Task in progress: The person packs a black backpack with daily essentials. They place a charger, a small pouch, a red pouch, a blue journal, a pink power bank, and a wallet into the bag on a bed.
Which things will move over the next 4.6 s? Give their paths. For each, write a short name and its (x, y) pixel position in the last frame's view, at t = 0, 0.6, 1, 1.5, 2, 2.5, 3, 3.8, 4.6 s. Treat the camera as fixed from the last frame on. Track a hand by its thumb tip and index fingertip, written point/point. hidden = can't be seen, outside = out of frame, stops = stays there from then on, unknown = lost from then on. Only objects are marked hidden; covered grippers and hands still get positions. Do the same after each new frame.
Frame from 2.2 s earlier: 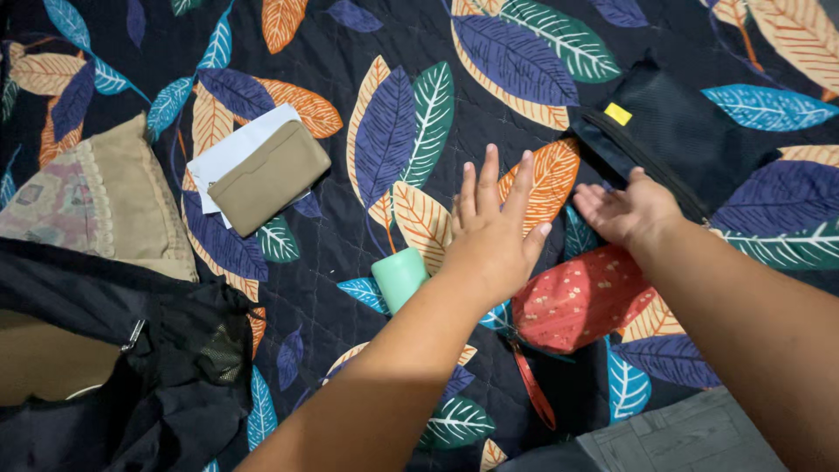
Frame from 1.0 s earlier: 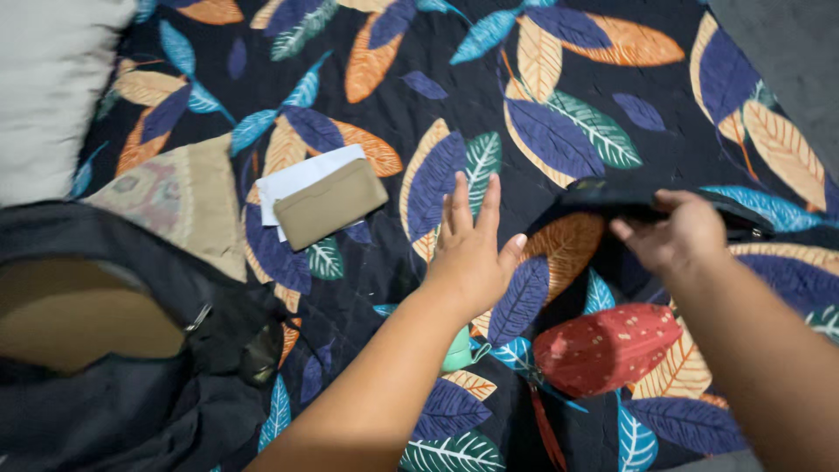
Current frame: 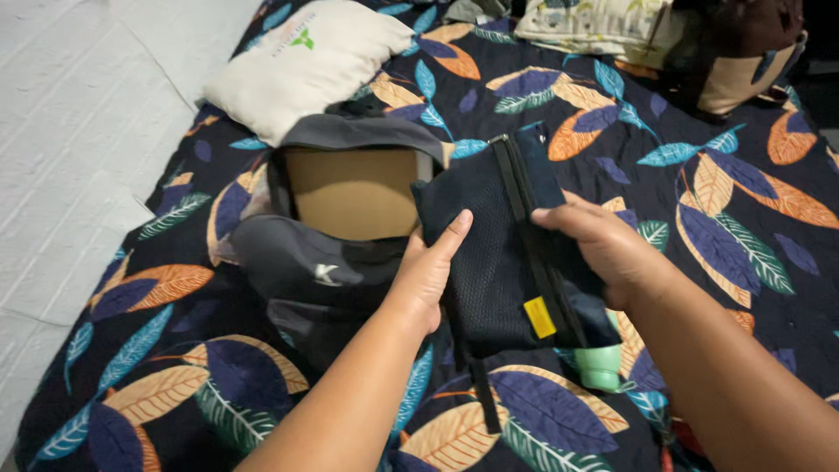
dark navy zip pouch with yellow tag: (511, 243) (430, 236) (465, 202) (428, 172) (319, 179) (338, 252) (336, 261) (309, 244) (360, 233)
black backpack: (343, 236) (343, 236) (343, 236) (359, 243) (364, 274) (370, 230) (361, 227) (351, 232) (345, 231)
left hand: (468, 216)/(457, 212) (409, 200)/(401, 192) (369, 207)/(345, 173) (350, 338)/(344, 290) (320, 340)/(352, 323) (322, 329)/(350, 323) (322, 335)/(357, 326) (329, 337)/(356, 328) (335, 240)/(352, 194)
right hand: (541, 215)/(534, 194) (420, 246)/(427, 226) (451, 224)/(464, 192) (413, 199)/(428, 151) (329, 213)/(327, 171) (367, 267)/(352, 224) (366, 260)/(346, 222) (338, 253)/(329, 222) (387, 293)/(398, 224)

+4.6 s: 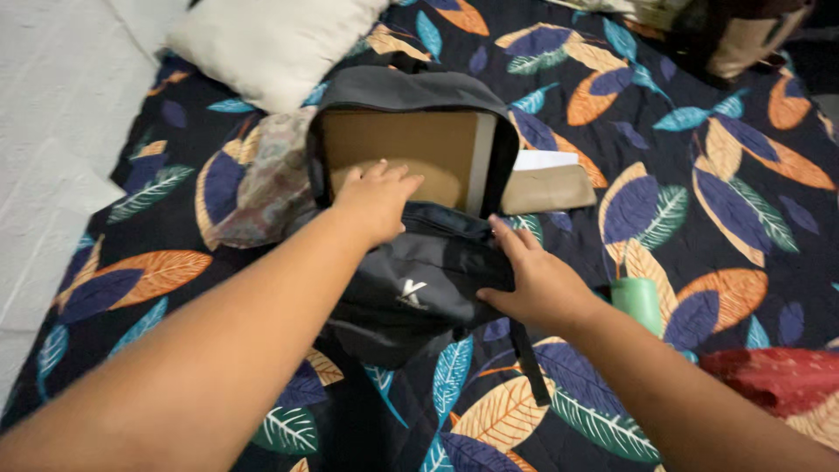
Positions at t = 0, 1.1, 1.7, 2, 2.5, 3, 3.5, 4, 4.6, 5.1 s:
dark navy zip pouch with yellow tag: (448, 226) (432, 269) (416, 269) (420, 241) (411, 227) (403, 250) (401, 256) (392, 246) (389, 253) (374, 231)
black backpack: (413, 220) (430, 214) (434, 216) (428, 217) (435, 222) (436, 213) (436, 216) (429, 215) (431, 210) (420, 206)
left hand: (402, 232)/(419, 177) (425, 283)/(413, 272) (365, 271)/(373, 260) (358, 278)/(364, 260) (395, 297)/(410, 267) (385, 310)/(393, 301) (389, 307)/(392, 303) (392, 299)/(399, 288) (392, 297)/(397, 293) (431, 243)/(434, 235)
right hand: (487, 295)/(494, 215) (444, 273)/(424, 261) (465, 262)/(441, 258) (464, 247)/(471, 243) (455, 220)/(446, 214) (441, 239)/(438, 235) (436, 257)/(437, 255) (422, 240)/(416, 233) (419, 259)/(411, 252) (454, 222)/(445, 216)

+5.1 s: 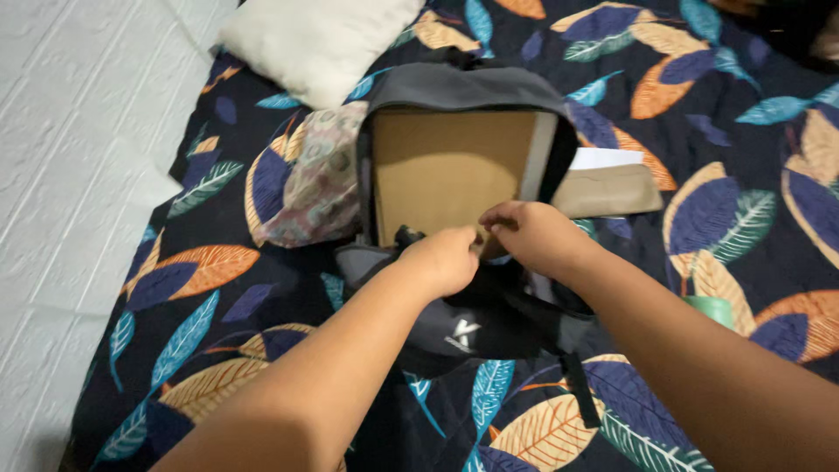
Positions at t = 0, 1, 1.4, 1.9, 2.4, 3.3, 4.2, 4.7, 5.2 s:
red floral pouch: outside outside outside outside outside (767, 258) (585, 197) (567, 180) (536, 176)
left hand: (471, 252)/(475, 243) outside outside outside outside (752, 217)/(798, 248) (586, 183)/(593, 184) (558, 162)/(529, 134) (507, 159)/(498, 143)
right hand: (497, 230)/(487, 222) (829, 331)/outside outside outside outside outside (718, 186)/(645, 195) (577, 194)/(589, 159) (553, 207)/(566, 146)

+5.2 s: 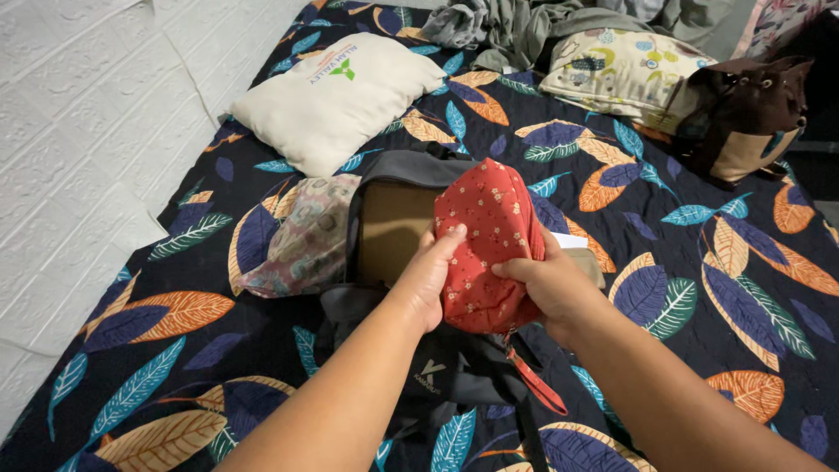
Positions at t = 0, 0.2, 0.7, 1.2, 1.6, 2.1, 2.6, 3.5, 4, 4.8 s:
red floral pouch: (488, 246) (486, 253) (500, 252) (428, 248) (372, 310) (402, 326) (397, 326) (398, 331) (396, 335) (447, 327)
black backpack: (406, 282) (406, 282) (427, 289) (429, 292) (437, 275) (429, 285) (430, 281) (427, 286) (432, 288) (435, 295)
left hand: (462, 227)/(457, 215) (440, 228)/(442, 227) (441, 331)/(416, 293) (429, 437)/(429, 362) (427, 430)/(427, 370) (420, 414)/(415, 372) (405, 410)/(413, 366) (400, 390)/(412, 393) (439, 395)/(412, 389) (440, 335)/(434, 328)
right hand: (497, 269)/(509, 222) (499, 275)/(508, 225) (517, 278)/(522, 222) (462, 274)/(458, 219) (413, 323)/(399, 277) (445, 345)/(425, 310) (441, 349)/(419, 309) (437, 364)/(414, 322) (435, 377)/(410, 330) (456, 350)/(448, 337)

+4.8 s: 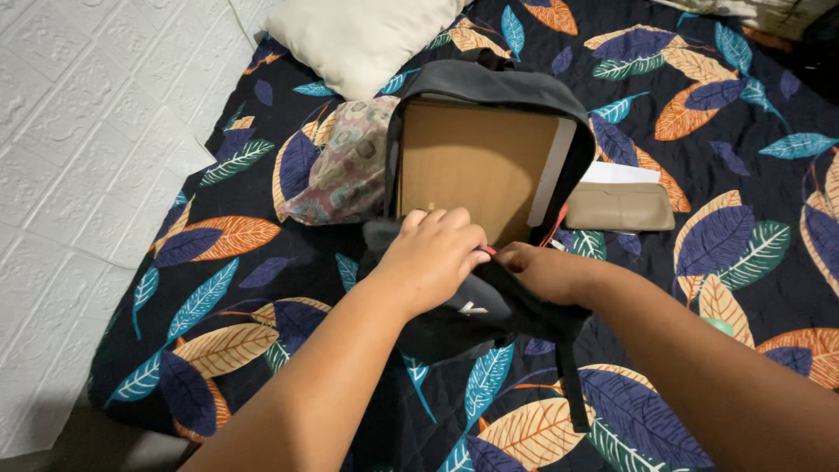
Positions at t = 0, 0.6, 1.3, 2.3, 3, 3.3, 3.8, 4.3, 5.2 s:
red floral pouch: (490, 250) (510, 249) (537, 247) hidden hidden hidden hidden hidden hidden
black backpack: (478, 216) (468, 206) (506, 206) hidden hidden hidden hidden hidden hidden
left hand: (483, 257)/(476, 250) (557, 241)/(551, 225) outside outside outside outside outside outside outside
right hand: (499, 277)/(491, 264) (534, 270)/(524, 261) (806, 313)/outside outside outside outside outside outside outside

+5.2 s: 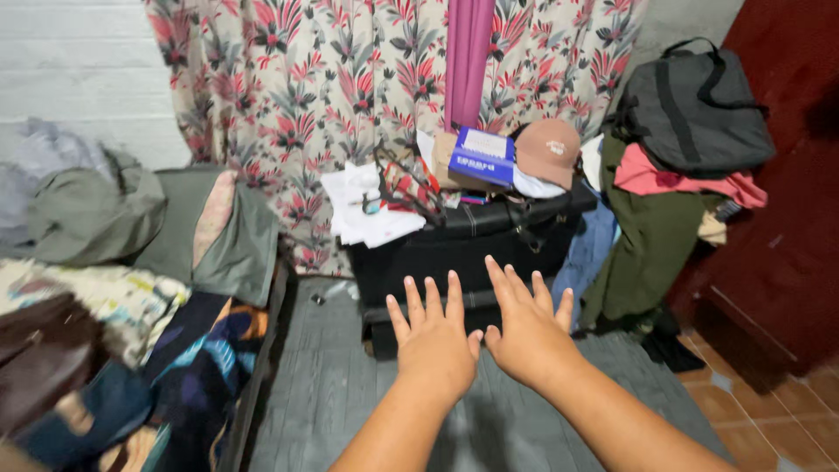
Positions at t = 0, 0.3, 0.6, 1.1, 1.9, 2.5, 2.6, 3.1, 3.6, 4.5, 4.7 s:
blue daily journal record book: (482, 156) (482, 156) (482, 156) (464, 161) (464, 170) (455, 141) (449, 135) (382, 125) (357, 143) (426, 136) (435, 139)
left hand: (478, 335)/(450, 274) (468, 269)/(448, 220) (464, 214)/(445, 177) (454, 185)/(434, 159) (451, 178)/(426, 159) (417, 164)/(391, 159) (406, 154)/(381, 156) (349, 141)/(361, 155) (323, 152)/(346, 164) (396, 125)/(411, 142) (405, 127)/(420, 146)
right hand: (492, 335)/(491, 256) (479, 268)/(483, 207) (470, 210)/(482, 186) (473, 182)/(492, 187) (484, 183)/(482, 194) (468, 143)/(465, 146) (464, 140)/(462, 142) (424, 131)/(418, 122) (395, 115)/(379, 132) (443, 143)/(448, 138) (456, 152)/(464, 141)

